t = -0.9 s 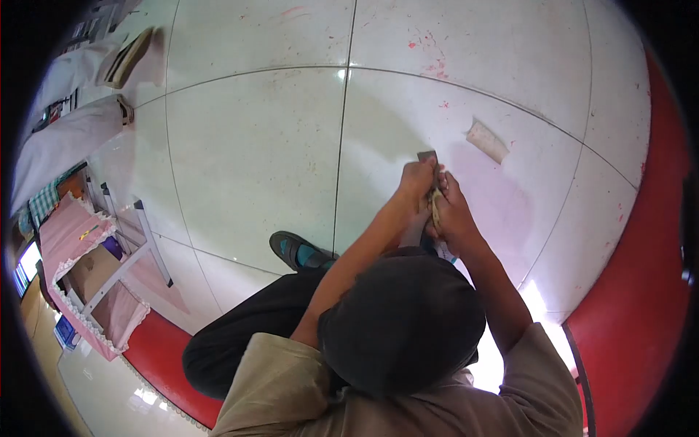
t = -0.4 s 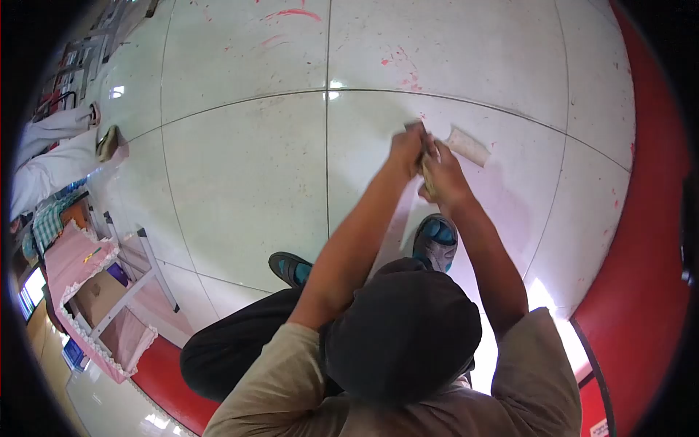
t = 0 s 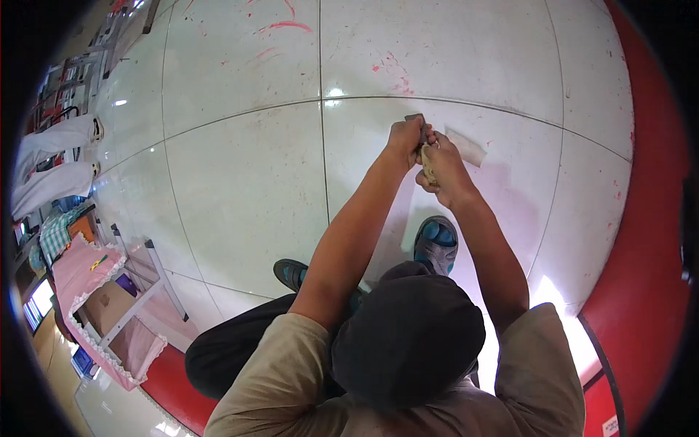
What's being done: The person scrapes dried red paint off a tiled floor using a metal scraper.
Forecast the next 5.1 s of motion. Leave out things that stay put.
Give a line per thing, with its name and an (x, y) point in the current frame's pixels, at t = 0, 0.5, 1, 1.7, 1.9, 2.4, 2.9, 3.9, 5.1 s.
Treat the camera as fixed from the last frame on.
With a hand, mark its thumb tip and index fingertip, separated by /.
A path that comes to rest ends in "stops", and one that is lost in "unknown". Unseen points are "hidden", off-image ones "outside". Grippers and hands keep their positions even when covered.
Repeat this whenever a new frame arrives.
metal scraper with wooden handle: (423, 149) (425, 169) (424, 145) (431, 155) (425, 139) (434, 158) (435, 151) (456, 156) (486, 208)
beige rectangular pad: (465, 147) (465, 147) (465, 147) (465, 147) (465, 147) (465, 147) (465, 147) (465, 147) (303, 75)
left hand: (422, 121)/(429, 129) (423, 139)/(430, 147) (424, 123)/(430, 127) (427, 124)/(438, 134) (423, 113)/(434, 122) (428, 125)/(440, 133) (430, 121)/(442, 130) (419, 120)/(425, 126) (298, 153)/(313, 147)
right hand: (426, 151)/(419, 138) (427, 164)/(425, 148) (424, 143)/(417, 135) (436, 157)/(431, 150) (431, 142)/(423, 133) (437, 159)/(432, 151) (437, 148)/(432, 142) (464, 167)/(460, 148) (488, 224)/(491, 206)

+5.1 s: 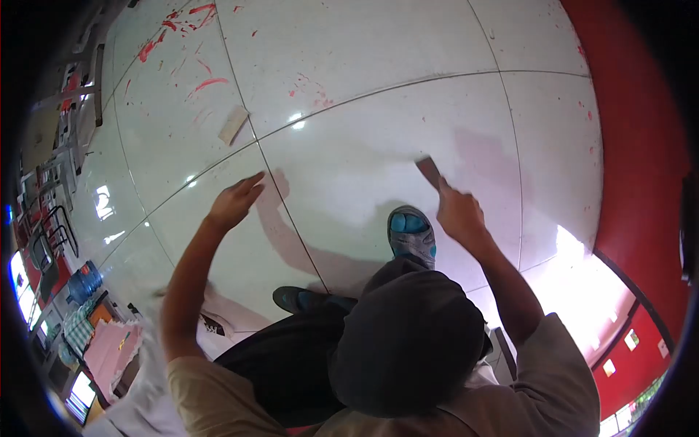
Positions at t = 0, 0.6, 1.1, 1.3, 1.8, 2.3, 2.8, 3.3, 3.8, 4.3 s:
metal scraper with wooden handle: (439, 184) (439, 171) (445, 188) (465, 175) (463, 207) (440, 160) (433, 178) (419, 162) (256, 174) (200, 173)
left hand: (249, 197)/(260, 187) (238, 241)/(245, 239) (254, 226)/(262, 223) (254, 230)/(261, 228) (254, 230)/(261, 225) (255, 238)/(265, 235) (248, 235)/(252, 226) (210, 224)/(197, 212) (230, 190)/(215, 170) (229, 214)/(215, 191)
right hand: (446, 199)/(445, 179) (444, 190)/(442, 168) (450, 206)/(449, 190) (468, 190)/(468, 176) (465, 215)/(467, 204) (445, 176)/(445, 169) (437, 192)/(438, 182) (421, 165)/(421, 157) (257, 189)/(262, 167) (199, 184)/(206, 166)

